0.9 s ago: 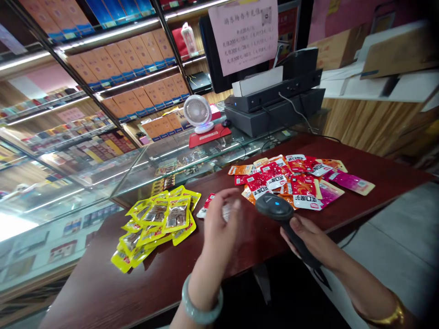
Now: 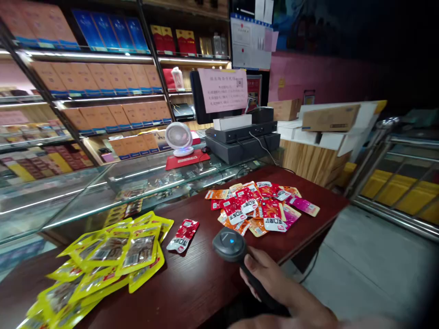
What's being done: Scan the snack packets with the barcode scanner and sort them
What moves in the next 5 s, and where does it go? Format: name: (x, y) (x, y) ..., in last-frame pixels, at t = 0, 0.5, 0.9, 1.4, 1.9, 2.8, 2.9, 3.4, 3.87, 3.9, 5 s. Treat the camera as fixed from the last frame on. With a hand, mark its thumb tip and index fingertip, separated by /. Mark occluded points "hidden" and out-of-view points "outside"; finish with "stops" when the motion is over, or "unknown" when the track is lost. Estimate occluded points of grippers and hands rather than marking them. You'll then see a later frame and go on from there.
dark grey barcode scanner: (237, 254) (247, 249) (270, 242) (260, 230) (243, 234) (258, 234) (256, 234) (254, 234) (246, 228) (245, 228) (267, 236)
red snack packet: hidden hidden (234, 209) (230, 212) (201, 229) (184, 234) stops
orange snack packet: hidden hidden hidden hidden hidden (230, 219) (229, 219) (229, 217) (222, 213) (221, 213) (192, 213)
right hand: (243, 259)/(239, 269) (254, 254)/(250, 266) (273, 244)/(272, 259) (264, 230)/(263, 245) (247, 233)/(241, 244) (261, 233)/(262, 250) (260, 234)/(261, 250) (257, 234)/(258, 250) (251, 227)/(246, 243) (250, 227)/(246, 243) (273, 235)/(267, 250)

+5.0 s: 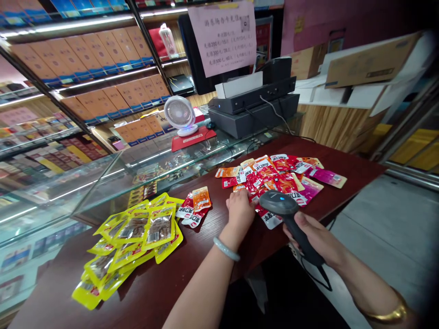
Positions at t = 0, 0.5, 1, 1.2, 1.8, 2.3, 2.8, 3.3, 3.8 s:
dark grey barcode scanner: (286, 212) (269, 210) (271, 207) (270, 207) (272, 207) (272, 208) (260, 216) (247, 220) (272, 214)
red snack packet: (268, 214) (245, 205) (205, 207) (190, 208) (190, 208) (190, 208) (190, 208) hidden hidden
red snack packet: hidden hidden hidden hidden hidden (232, 194) (224, 199) (212, 194) (192, 196)
left hand: (255, 200)/(249, 197) (231, 189)/(234, 193) (194, 184)/(188, 180) (227, 188)/(224, 186) (252, 208)/(244, 189) (224, 193)/(224, 186) (220, 197)/(217, 197) (205, 191)/(204, 193) (239, 186)/(230, 191)
right hand: (293, 212)/(286, 226) (276, 210)/(276, 230) (277, 206)/(273, 219) (277, 206)/(274, 220) (279, 206)/(274, 220) (280, 207)/(279, 225) (265, 214)/(267, 230) (252, 217)/(256, 234) (279, 212)/(278, 230)

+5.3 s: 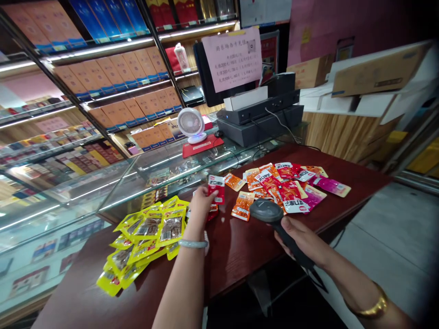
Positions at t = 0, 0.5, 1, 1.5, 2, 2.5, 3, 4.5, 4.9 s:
dark grey barcode scanner: (274, 219) (275, 217) (268, 207) (266, 203) (269, 205) (263, 214) (290, 214) (281, 219) (276, 221)
red snack packet: (216, 188) (195, 197) (195, 197) (195, 197) (195, 197) (195, 197) hidden hidden hidden
orange snack packet: (242, 206) (246, 202) (237, 205) (199, 203) hidden hidden hidden hidden hidden
orange snack packet: (235, 182) (235, 182) (235, 182) (235, 182) (234, 185) (226, 197) (199, 200) stops
left hand: (217, 192)/(209, 193) (248, 207)/(235, 203) (238, 208)/(227, 203) (227, 185)/(216, 182) (232, 184)/(223, 179) (223, 196)/(214, 191) (249, 196)/(241, 193) (222, 213)/(216, 199) (226, 214)/(225, 207)
right hand: (279, 218)/(279, 234) (281, 215)/(281, 232) (274, 204)/(267, 216) (273, 199)/(269, 214) (275, 201)/(273, 218) (269, 211)/(266, 227) (297, 213)/(292, 230) (287, 213)/(276, 230) (284, 215)/(276, 231)

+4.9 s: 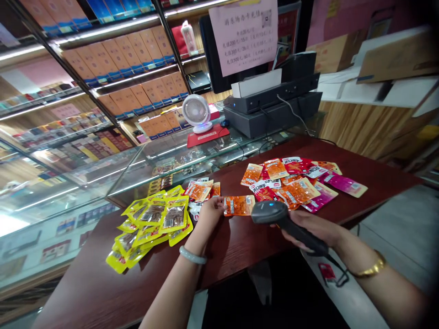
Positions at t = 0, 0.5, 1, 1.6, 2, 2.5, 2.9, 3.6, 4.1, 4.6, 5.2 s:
dark grey barcode scanner: (279, 218) (269, 211) (286, 214) (300, 217) (271, 220) (276, 210) (264, 199) (289, 196) (282, 195) (282, 205) (322, 219)
orange snack packet: (239, 206) (230, 204) (196, 196) (196, 196) (196, 196) (196, 196) (196, 196) hidden hidden hidden hidden
red snack packet: (262, 190) (262, 190) (262, 190) (253, 191) (235, 191) (230, 193) (231, 198) (206, 192) (206, 192) hidden hidden
orange snack packet: (252, 175) (252, 175) (252, 175) (252, 175) (252, 175) (252, 175) (252, 175) (252, 175) (248, 187) (210, 187) (212, 193)
left hand: (227, 207)/(226, 200) (218, 203)/(214, 199) (237, 190)/(231, 181) (254, 192)/(240, 184) (238, 191)/(227, 186) (223, 200)/(226, 201) (220, 206)/(228, 209) (244, 178)/(237, 177) (249, 195)/(241, 186) (211, 195)/(198, 184) (284, 197)/(274, 190)
right hand: (287, 213)/(277, 228) (270, 213)/(266, 221) (289, 218)/(287, 226) (301, 221)/(301, 232) (272, 223)/(274, 233) (278, 212)/(278, 222) (268, 200)/(261, 208) (291, 196)/(286, 208) (285, 197)/(278, 205) (282, 209)/(282, 218) (325, 224)/(319, 235)

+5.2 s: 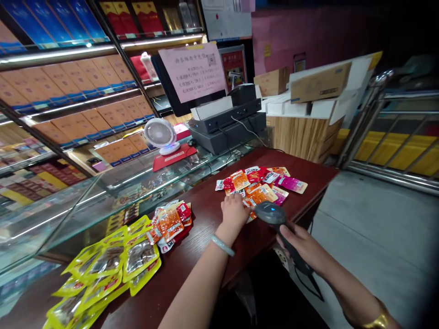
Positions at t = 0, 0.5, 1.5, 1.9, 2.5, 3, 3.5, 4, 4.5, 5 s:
dark grey barcode scanner: (276, 221) (277, 216) (246, 229) (261, 227) (266, 233) (247, 238) (264, 227) (265, 223) (257, 219) (242, 223)
orange snack packet: (262, 195) (258, 198) (202, 211) (199, 222) (199, 222) (199, 222) hidden hidden hidden hidden
orange snack packet: hidden hidden (247, 206) (247, 206) (239, 211) (204, 213) (196, 215) (196, 215) (196, 215) hidden
orange snack packet: (240, 180) (240, 180) (240, 180) (240, 180) (240, 180) (240, 180) (240, 180) (241, 182) (234, 198) (217, 206)
left hand: (250, 207)/(241, 201) (255, 198)/(240, 190) (198, 214)/(191, 213) (238, 212)/(230, 209) (229, 209)/(226, 210) (192, 210)/(188, 206) (239, 195)/(231, 185) (243, 190)/(235, 176) (227, 191)/(229, 194) (205, 200)/(208, 202)
right hand: (278, 225)/(278, 236) (279, 219)/(274, 224) (246, 232)/(249, 241) (263, 232)/(263, 240) (268, 237)/(269, 246) (249, 243)/(252, 253) (266, 231)/(267, 240) (267, 226)/(265, 235) (257, 221)/(259, 232) (243, 227)/(247, 237)

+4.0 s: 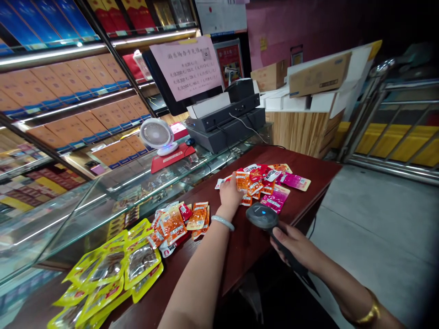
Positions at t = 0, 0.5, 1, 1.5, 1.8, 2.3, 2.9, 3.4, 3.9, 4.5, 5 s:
dark grey barcode scanner: (268, 224) (260, 221) (244, 225) (252, 215) (254, 210) (238, 213) (242, 227) (264, 212) (236, 207) (224, 244) (350, 249)
orange snack packet: (241, 182) (235, 198) (218, 207) (172, 221) (172, 221) (172, 221) (172, 221) (172, 221) (172, 221) hidden hidden
red snack packet: (222, 183) (222, 183) (222, 183) (226, 181) (222, 187) (204, 207) (175, 264) (175, 264) hidden hidden hidden
red snack packet: hidden hidden hidden hidden hidden hidden (232, 199) (232, 197) (213, 221) (204, 224) (197, 227)
left hand: (244, 190)/(235, 175) (228, 192)/(230, 194) (206, 201)/(208, 203) (226, 184)/(224, 178) (228, 190)/(219, 186) (218, 204)/(212, 196) (214, 204)/(207, 200) (237, 195)/(223, 192) (222, 211)/(211, 205) (210, 216)/(204, 202) (325, 247)/(323, 237)
right hand: (271, 227)/(269, 236) (260, 223)/(262, 233) (246, 230)/(250, 239) (253, 217)/(257, 228) (255, 211)/(260, 223) (237, 215)/(242, 224) (240, 232)/(245, 239) (263, 214)/(267, 224) (236, 202)/(236, 214) (221, 245)/(228, 252) (344, 271)/(344, 259)

